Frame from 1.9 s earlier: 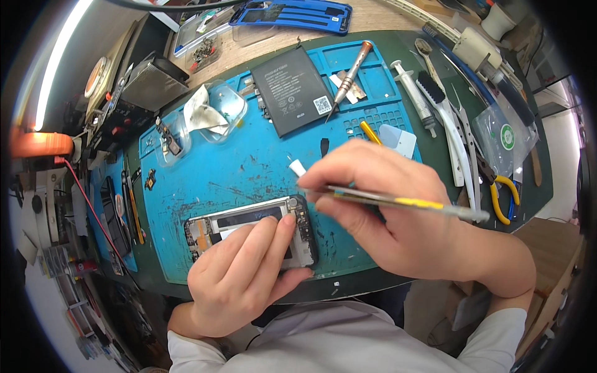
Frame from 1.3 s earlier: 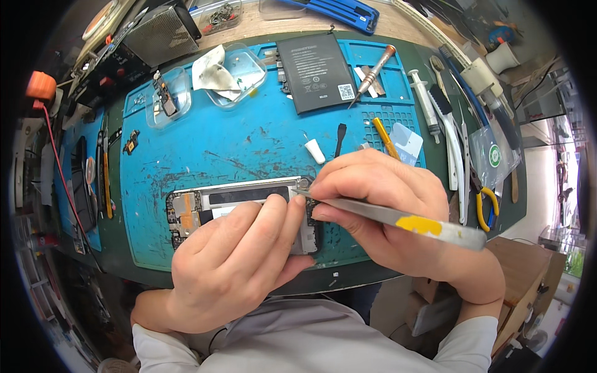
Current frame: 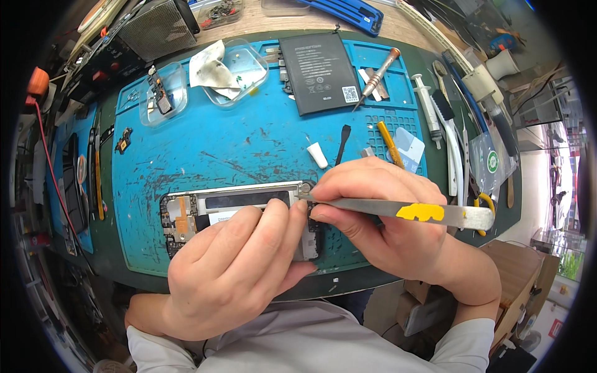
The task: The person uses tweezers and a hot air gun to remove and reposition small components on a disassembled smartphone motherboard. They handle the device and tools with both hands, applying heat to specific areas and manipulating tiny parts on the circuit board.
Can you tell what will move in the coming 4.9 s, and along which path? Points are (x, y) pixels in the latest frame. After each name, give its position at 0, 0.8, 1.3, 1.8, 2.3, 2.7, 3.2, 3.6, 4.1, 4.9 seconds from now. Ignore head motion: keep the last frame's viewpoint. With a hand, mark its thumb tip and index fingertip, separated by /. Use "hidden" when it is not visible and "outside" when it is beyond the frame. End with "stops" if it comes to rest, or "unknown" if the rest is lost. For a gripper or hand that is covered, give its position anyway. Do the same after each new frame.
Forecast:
metal tweezers with yellow patch: (399, 210) (390, 212) (405, 138) (542, 180) (532, 181) (532, 194) (511, 169) (329, 41) (285, 16) outside
crumpled white cloth: (213, 71) (213, 71) (213, 71) (213, 71) (213, 71) (213, 71) (213, 71) (213, 71) (216, 63) (146, 84)
left hand: (300, 263)/(287, 212) (301, 260)/(286, 212) (299, 262)/(289, 208) (299, 259)/(284, 208) outside outside outside (218, 353)/(254, 357) (111, 253)/(113, 247) (172, 110)/(176, 75)
right hand: (311, 216)/(322, 192) (311, 219)/(320, 197) (346, 168)/(342, 145) (516, 162)/(521, 151) (513, 158)/(508, 150) (525, 175)/(519, 171) (496, 153)/(483, 144) (257, 59)/(278, 72) (222, 33)/(242, 40) (150, 30)/(187, 46)

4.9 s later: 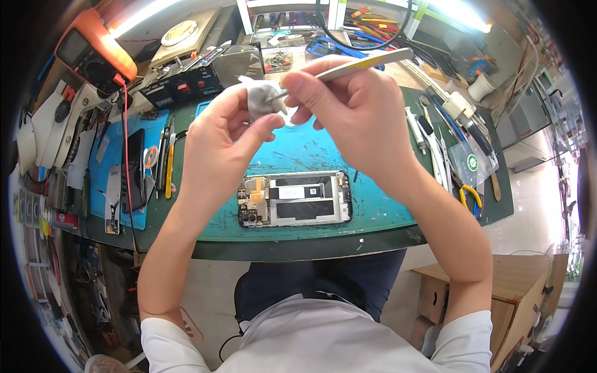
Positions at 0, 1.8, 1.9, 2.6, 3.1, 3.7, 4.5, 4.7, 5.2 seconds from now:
metal tweezers with yellow patch: (340, 72) (409, 199) (407, 200) (396, 165) (392, 173) (416, 147) (386, 204) (372, 219) (363, 222)
disassembled smartphone: (295, 199) (295, 209) (295, 208) (298, 207) (300, 210) (298, 201) (272, 209) (275, 210) (278, 210)
crumpled white cloth: (265, 100) (402, 140) stops
left hand: (274, 118)/(272, 101) (355, 242)/(342, 209) (355, 241)/(341, 208) (359, 230)/(347, 200) (358, 240)/(350, 215) (289, 226)/(309, 178) (277, 269)/(282, 248) (290, 268)/(301, 262) (296, 266)/(308, 264)
right hand: (289, 77)/(290, 87) (381, 203)/(384, 183) (381, 206)/(388, 184) (371, 181)/(359, 161) (367, 192)/(360, 174) (385, 156)/(380, 145) (349, 216)/(343, 205) (334, 239)/(333, 232) (325, 243)/(325, 236)

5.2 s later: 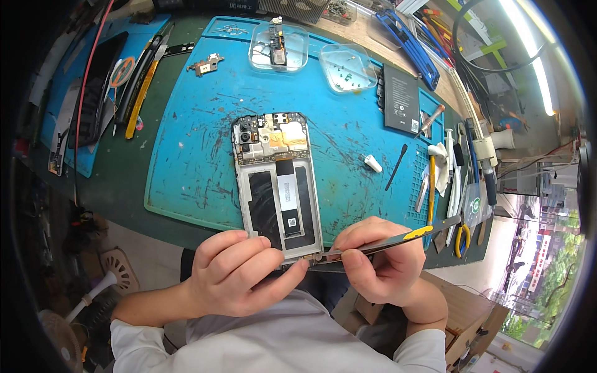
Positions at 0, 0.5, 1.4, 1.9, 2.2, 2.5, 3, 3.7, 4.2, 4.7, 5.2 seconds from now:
metal tweezers with yellow patch: (387, 242) (382, 244) (383, 240) (382, 241) (380, 243) (382, 243) (384, 243) (392, 233) (365, 262) (336, 264) (336, 263)
right hand: (333, 252)/(337, 244) (326, 255)/(333, 248) (330, 252)/(335, 248) (330, 254)/(333, 248) (326, 255)/(331, 248) (327, 253)/(332, 246) (328, 253)/(336, 248) (340, 245)/(345, 241) (341, 276)/(341, 268) (329, 267)/(318, 254) (328, 267)/(316, 254)

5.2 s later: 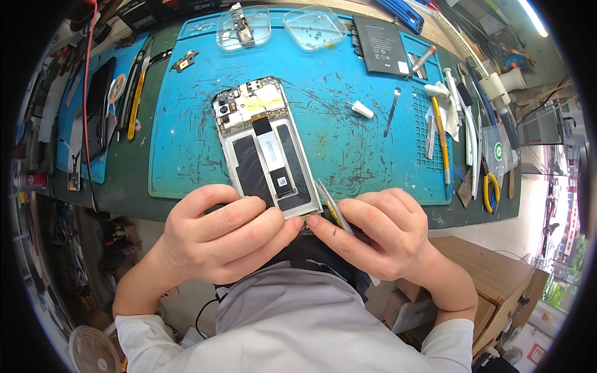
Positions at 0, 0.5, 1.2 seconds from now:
metal tweezers with yellow patch: (344, 227) (342, 225) (359, 227)

